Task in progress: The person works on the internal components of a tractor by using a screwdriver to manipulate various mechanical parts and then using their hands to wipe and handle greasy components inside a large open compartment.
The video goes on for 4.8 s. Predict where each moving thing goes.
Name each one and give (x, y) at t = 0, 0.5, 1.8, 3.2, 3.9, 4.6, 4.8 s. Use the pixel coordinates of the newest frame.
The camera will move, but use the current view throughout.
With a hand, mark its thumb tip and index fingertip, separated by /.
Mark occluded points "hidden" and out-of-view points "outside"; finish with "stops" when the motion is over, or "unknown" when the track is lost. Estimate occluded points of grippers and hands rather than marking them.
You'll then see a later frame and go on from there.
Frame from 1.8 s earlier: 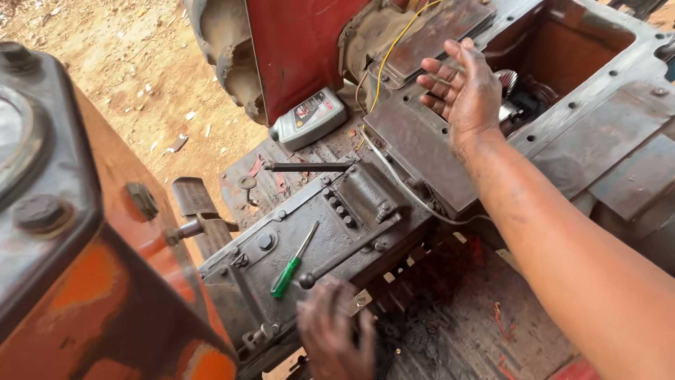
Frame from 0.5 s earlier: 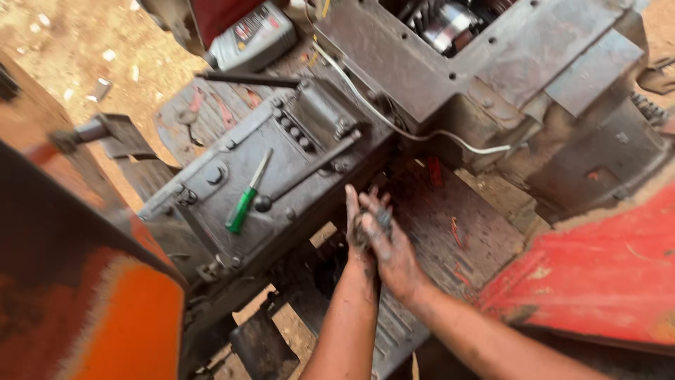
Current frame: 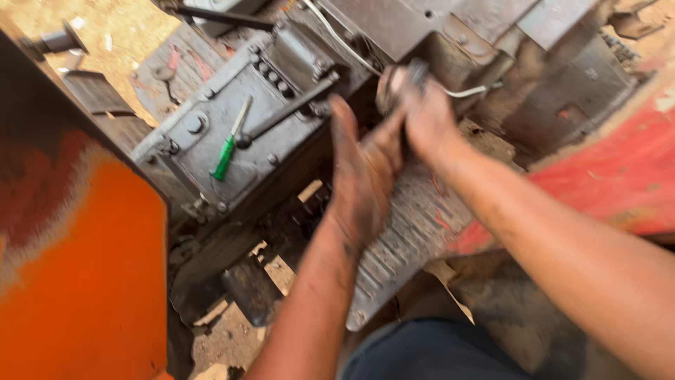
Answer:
greasy dark grey rag: (404, 84) (360, 120) (380, 171) (331, 224) (345, 131) (295, 77) (372, 40)
left hand: (343, 112)/(393, 105) (330, 87)/(356, 66) (352, 147)/(348, 129) (321, 204)/(320, 208) (350, 135)/(330, 121) (293, 63)/(289, 57) (309, 23)/(360, 33)
right hand: (393, 77)/(382, 78) (353, 128)/(345, 79) (408, 125)/(360, 128) (381, 283)/(350, 238) (374, 185)/(360, 151) (340, 168)/(320, 129) (368, 16)/(349, 24)

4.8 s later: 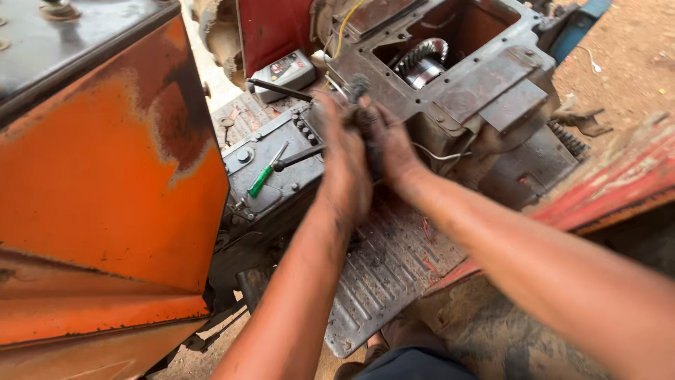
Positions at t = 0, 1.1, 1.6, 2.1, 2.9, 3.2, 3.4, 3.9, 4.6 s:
greasy dark grey rag: (364, 118) (382, 165) (321, 211) (359, 179) (373, 180) (330, 218) (371, 153) (389, 213) (346, 248)
left hand: (324, 106)/(360, 114) (279, 130)/(347, 103) (364, 185)/(362, 175) (380, 218)/(374, 195) (323, 186)/(343, 173) (309, 183)/(345, 166) (371, 192)/(380, 193) (395, 227)/(407, 230) (301, 234)/(306, 233)
right hand: (362, 105)/(353, 108) (383, 82)/(355, 91) (329, 209)/(298, 182) (364, 177)/(343, 167) (377, 172)/(359, 158) (332, 219)/(316, 181) (379, 155)/(363, 141) (388, 167)/(391, 158) (362, 248)/(364, 247)

